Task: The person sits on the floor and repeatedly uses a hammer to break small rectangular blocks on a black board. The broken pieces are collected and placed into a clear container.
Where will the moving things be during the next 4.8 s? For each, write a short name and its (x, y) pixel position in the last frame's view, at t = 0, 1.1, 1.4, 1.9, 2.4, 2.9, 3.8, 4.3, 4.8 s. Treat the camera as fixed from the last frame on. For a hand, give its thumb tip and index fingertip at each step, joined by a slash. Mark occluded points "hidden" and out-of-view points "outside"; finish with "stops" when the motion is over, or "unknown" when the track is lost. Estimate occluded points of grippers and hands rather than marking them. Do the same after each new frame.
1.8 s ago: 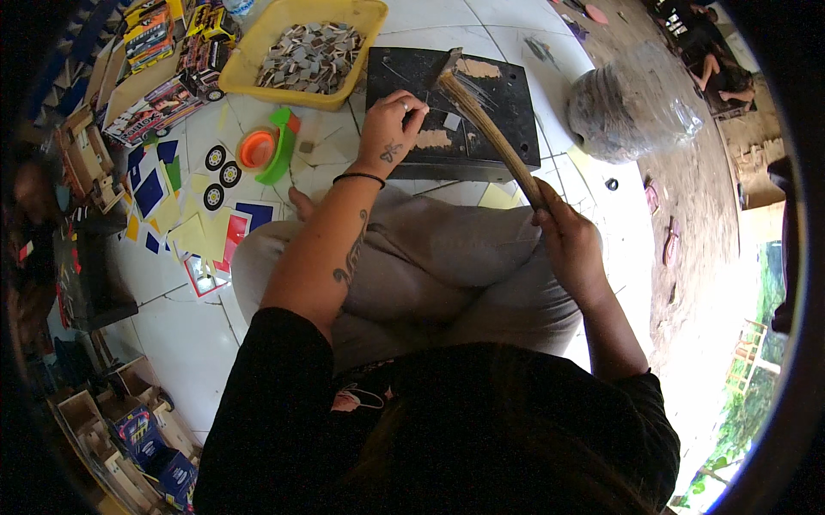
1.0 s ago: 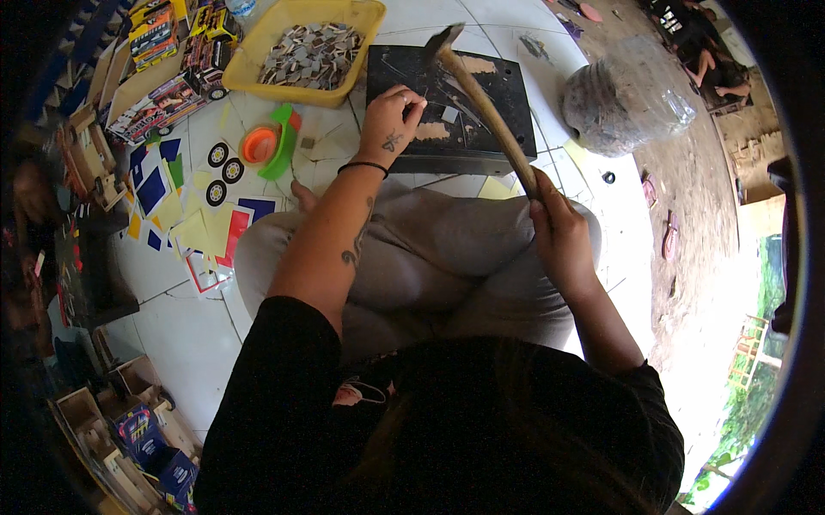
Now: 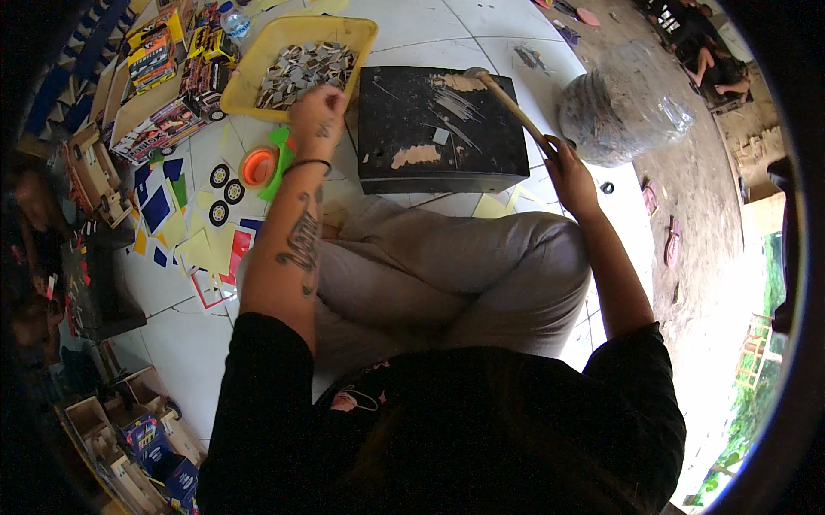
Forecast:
wooden-handled hammer: (518, 115) (516, 132) (515, 136) (515, 136) (515, 136) (488, 108) (476, 148) stops
small grey square block: (441, 136) (405, 134) (412, 136) (412, 136) (412, 136) (400, 135) (403, 136) (403, 136) hidden
thin metal nail: hidden hidden hidden (431, 116) (416, 127) (417, 125) stops
left hand: (346, 98)/(341, 94) (416, 139)/(406, 131) (420, 141)/(412, 131) (418, 140)/(412, 134) (418, 140)/(409, 133) (415, 133)/(411, 130) (415, 133)/(411, 135) (415, 133)/(412, 134) (417, 128)/(410, 128)
right hand: (548, 161)/(549, 138) (465, 102)/(463, 99) (434, 118)/(434, 106) (429, 116)/(433, 113) (421, 124)/(423, 119) (488, 130)/(488, 96) (531, 232)/(531, 194) (526, 233)/(527, 197) (531, 234)/(527, 187)

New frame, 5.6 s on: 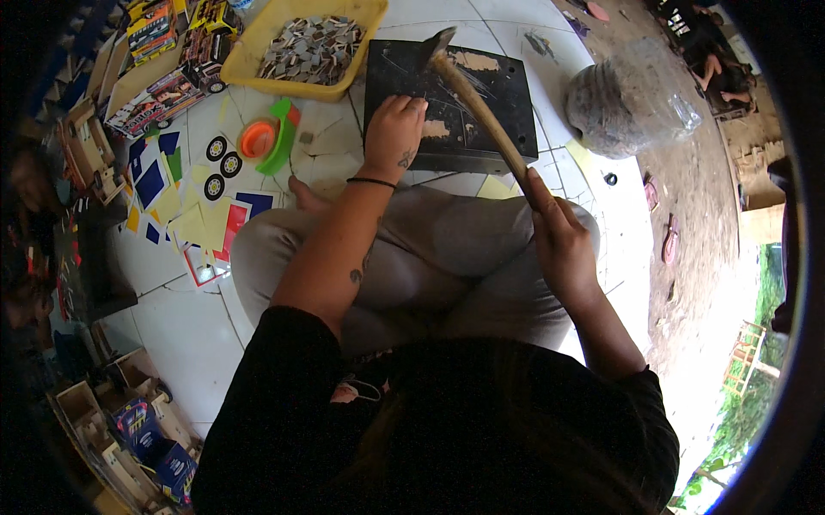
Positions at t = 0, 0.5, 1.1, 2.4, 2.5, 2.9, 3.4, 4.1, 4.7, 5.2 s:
wooden-handled hammer: (486, 116) (479, 131) (511, 96) (518, 123) stops
clear plastic container of blocks: (630, 102) (630, 102) (630, 102) (646, 189) (651, 192) (650, 193) (640, 163) (649, 210) (645, 197) (645, 210)
left hand: (425, 108)/(419, 103) (425, 103)/(420, 98) (336, 42)/(333, 50) (552, 265)/(595, 240) (579, 256)/(623, 240) (600, 239)/(606, 223) (600, 230)/(603, 217) (599, 245)/(599, 238) (593, 247)/(600, 232) (592, 252)/(600, 238)
right hand: (532, 218)/(527, 167) (533, 210)/(529, 162) (542, 142)/(543, 117) (601, 234)/(603, 225) (602, 242)/(606, 229) (628, 179)/(625, 159) (565, 185)/(551, 159) (615, 233)/(613, 221) (595, 196)/(598, 183) (581, 203)/(583, 197)

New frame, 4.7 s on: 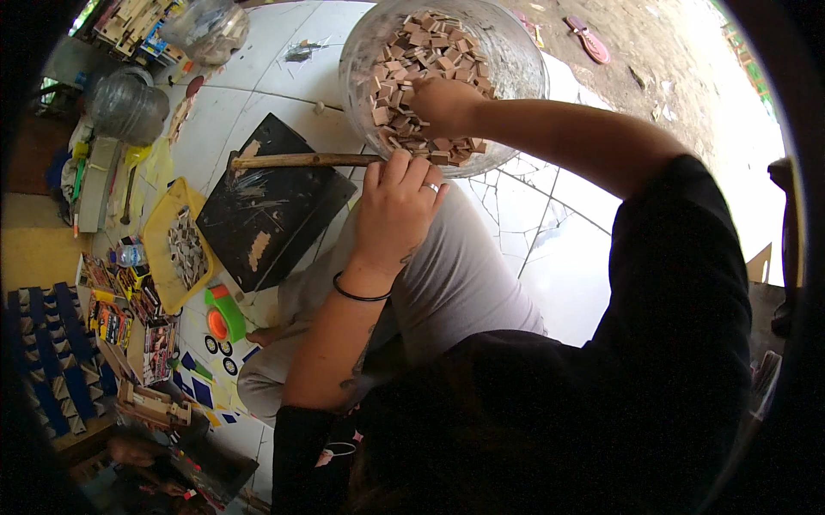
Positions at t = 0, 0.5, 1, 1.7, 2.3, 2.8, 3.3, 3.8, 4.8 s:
clear plastic container of blocks: (445, 85) (468, 91) (473, 93) (468, 94) (471, 97) (472, 98) (471, 97) (475, 95) (452, 85)
right hand: (432, 126)/(426, 110) (432, 142)/(433, 133) (414, 97)/(425, 107) (450, 136)/(450, 125) (442, 118)/(444, 115) (432, 122)/(436, 113) (433, 144)/(436, 132) (417, 135)/(432, 125) (390, 104)/(401, 111)

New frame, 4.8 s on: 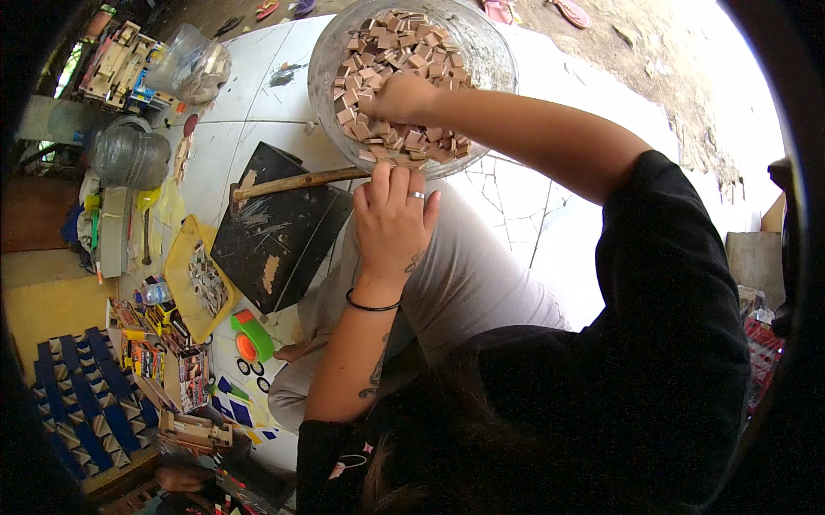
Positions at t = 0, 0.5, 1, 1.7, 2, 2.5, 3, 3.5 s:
clear plastic container of blocks: (414, 85) (413, 85) (412, 85) (397, 82) (412, 84) (410, 82) (416, 71) (398, 80)
handful of small brown blocks: hidden hidden hidden hidden (411, 72) (373, 101) (304, 162) (265, 240)
left hand: (437, 196)/(414, 177) (438, 195)/(414, 175) (439, 194)/(414, 177) (437, 194)/(411, 176) (440, 194)/(417, 175) (441, 193)/(415, 172) (449, 191)/(431, 159) (475, 177)/(474, 157)
right hand: (367, 114)/(381, 118) (365, 124)/(398, 133) (368, 112)/(385, 119) (399, 150)/(401, 129) (379, 72)/(387, 76) (398, 121)/(407, 109) (275, 138)/(272, 141) (246, 252)/(257, 247)

